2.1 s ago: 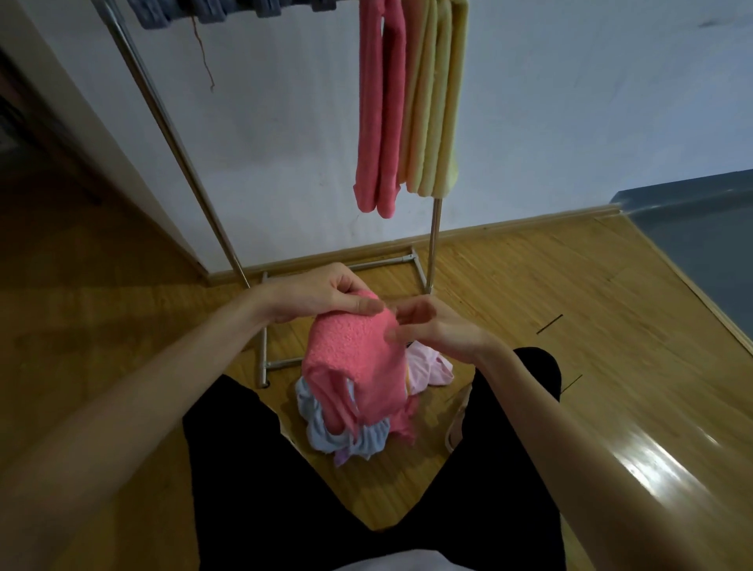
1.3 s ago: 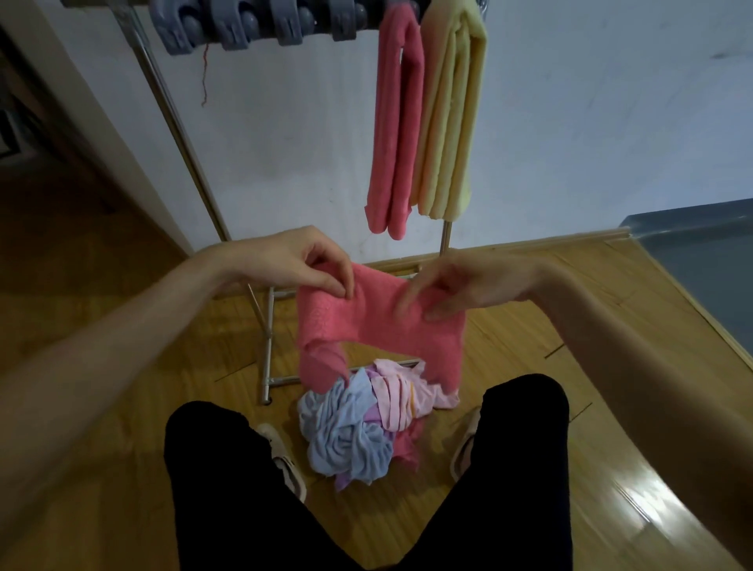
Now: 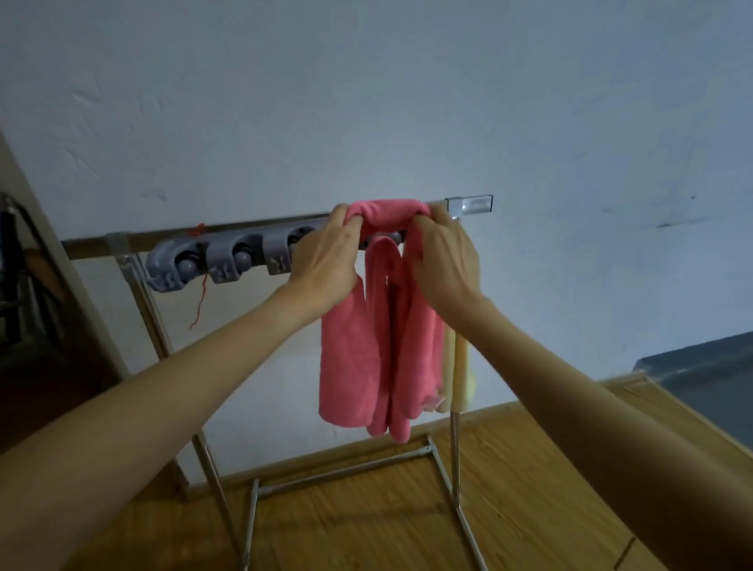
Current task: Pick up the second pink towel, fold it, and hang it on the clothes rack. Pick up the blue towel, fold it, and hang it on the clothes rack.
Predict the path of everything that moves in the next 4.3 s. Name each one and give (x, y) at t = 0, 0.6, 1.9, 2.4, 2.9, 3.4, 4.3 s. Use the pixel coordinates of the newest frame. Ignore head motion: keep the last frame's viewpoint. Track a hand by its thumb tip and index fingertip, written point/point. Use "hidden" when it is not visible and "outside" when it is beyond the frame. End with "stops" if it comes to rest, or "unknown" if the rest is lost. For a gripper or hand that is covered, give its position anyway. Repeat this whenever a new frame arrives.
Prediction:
pink towel: (387, 217) (374, 259) (384, 384) (367, 380) (370, 463) (353, 388) (353, 388)
left hand: (337, 259)/(358, 217) (335, 310)/(371, 265) (371, 356)/(358, 357) (322, 352)/(324, 355) (372, 407)/(373, 388) outside outside
right hand: (414, 236)/(409, 231) (430, 304)/(404, 285) (443, 372)/(435, 366) (404, 362)/(403, 343) (409, 399)/(407, 392) outside outside

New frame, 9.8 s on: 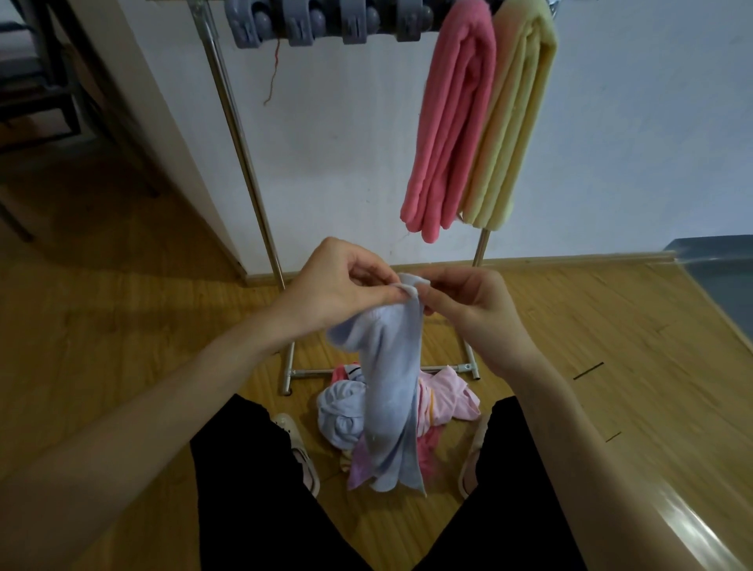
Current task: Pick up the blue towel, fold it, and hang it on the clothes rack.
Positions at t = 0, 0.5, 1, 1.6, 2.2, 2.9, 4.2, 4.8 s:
light blue towel: (391, 377) (388, 373) (399, 368) (394, 354) (380, 355) (397, 372) (404, 332) (371, 326)
left hand: (409, 295)/(405, 282) (411, 285)/(407, 275) (362, 345)/(368, 312) (329, 254)/(329, 249) (339, 272)/(348, 239) (379, 345)/(384, 341) (438, 226)/(421, 217) (353, 297)/(341, 242)
right hand: (417, 286)/(404, 274) (417, 286)/(402, 270) (438, 275)/(421, 268) (474, 253)/(472, 242) (465, 247)/(454, 236) (443, 252)/(429, 243) (437, 239)/(436, 213) (404, 200)/(395, 190)

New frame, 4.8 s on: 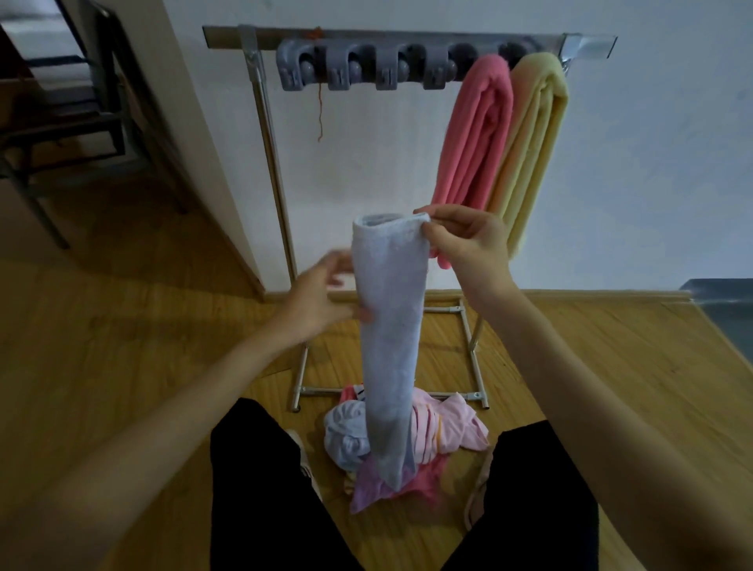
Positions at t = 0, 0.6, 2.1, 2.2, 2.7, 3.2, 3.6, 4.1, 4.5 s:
light blue towel: (389, 341) (413, 338) (405, 363) (404, 353) (402, 271) (424, 63) (444, 35) (445, 67) (438, 91)
left hand: (374, 314)/(366, 263) (388, 397)/(384, 393) (375, 349)/(387, 336) (369, 339)/(389, 321) (365, 277)/(384, 259) (372, 70)/(387, 49) (401, 50)/(416, 24) (410, 90)/(428, 59) (415, 119)/(432, 87)
right hand: (426, 228)/(418, 218) (486, 250)/(493, 252) (453, 348)/(454, 351) (457, 346)/(467, 336) (457, 270)/(424, 271) (459, 106)/(449, 73) (454, 102)/(463, 56) (464, 110)/(456, 86) (449, 144)/(447, 109)

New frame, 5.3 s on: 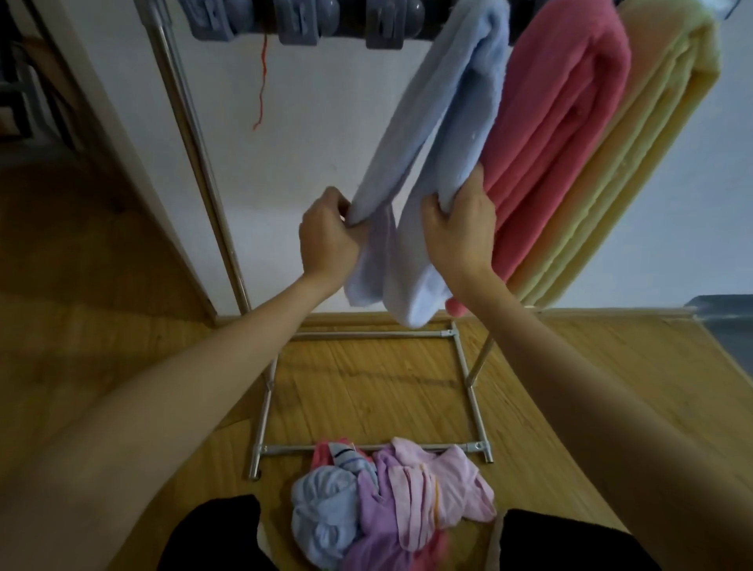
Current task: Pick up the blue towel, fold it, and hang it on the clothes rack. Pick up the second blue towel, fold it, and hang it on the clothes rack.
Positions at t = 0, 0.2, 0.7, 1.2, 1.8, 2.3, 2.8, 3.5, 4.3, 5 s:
light blue towel: (453, 153) (423, 169) (420, 190) (480, 196) stops
light blue towel with dark stripes: (327, 509) (327, 509) (327, 509) (327, 509) (327, 509) (326, 426) (368, 514) outside outside outside
left hand: (363, 210)/(347, 221) (345, 208)/(337, 214) (331, 210)/(322, 207) (367, 340)/(368, 330) (326, 525)/(326, 492) (342, 486)/(341, 480) (347, 435)/(341, 460) (367, 419)/(383, 435) (359, 448)/(362, 439) (438, 485)/(444, 521)
right hand: (436, 194)/(450, 180) (425, 209)/(447, 180) (401, 241)/(407, 237) (420, 329)/(425, 325) (366, 509)/(356, 485) (357, 514)/(356, 506) (409, 476)/(405, 471) (445, 536)/(441, 517) (531, 508)/(500, 507) (476, 523)/(482, 539)

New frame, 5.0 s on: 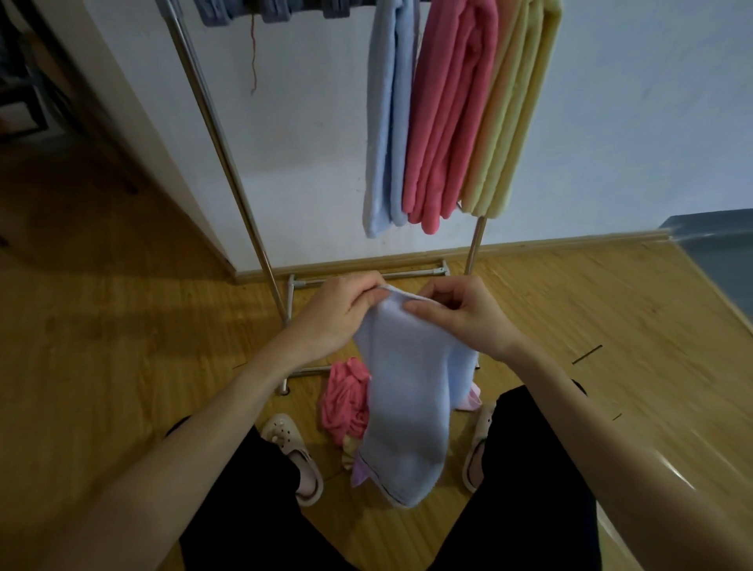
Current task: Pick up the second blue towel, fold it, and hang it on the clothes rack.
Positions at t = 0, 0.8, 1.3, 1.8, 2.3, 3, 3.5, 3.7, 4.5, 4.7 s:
light blue towel with dark stripes: (408, 383) (404, 351) (405, 352) (355, 355) (343, 344) (397, 366) (406, 339) (404, 336) (403, 379) (406, 380)
left hand: (386, 288)/(389, 302) (381, 310)/(369, 308) (343, 261)/(349, 284) (311, 237)/(330, 249) (306, 225)/(326, 232) (322, 276)/(296, 296) (331, 200)/(347, 215) (339, 218)/(372, 226) (361, 327)/(413, 315) (391, 309)/(398, 310)
right hand: (407, 302)/(413, 315) (390, 257)/(382, 257) (424, 283)/(443, 299) (424, 328)/(413, 331) (380, 339)/(386, 333) (450, 267)/(454, 275) (493, 229)/(488, 215) (492, 226)/(483, 229) (430, 239)/(420, 238) (444, 240)/(434, 241)

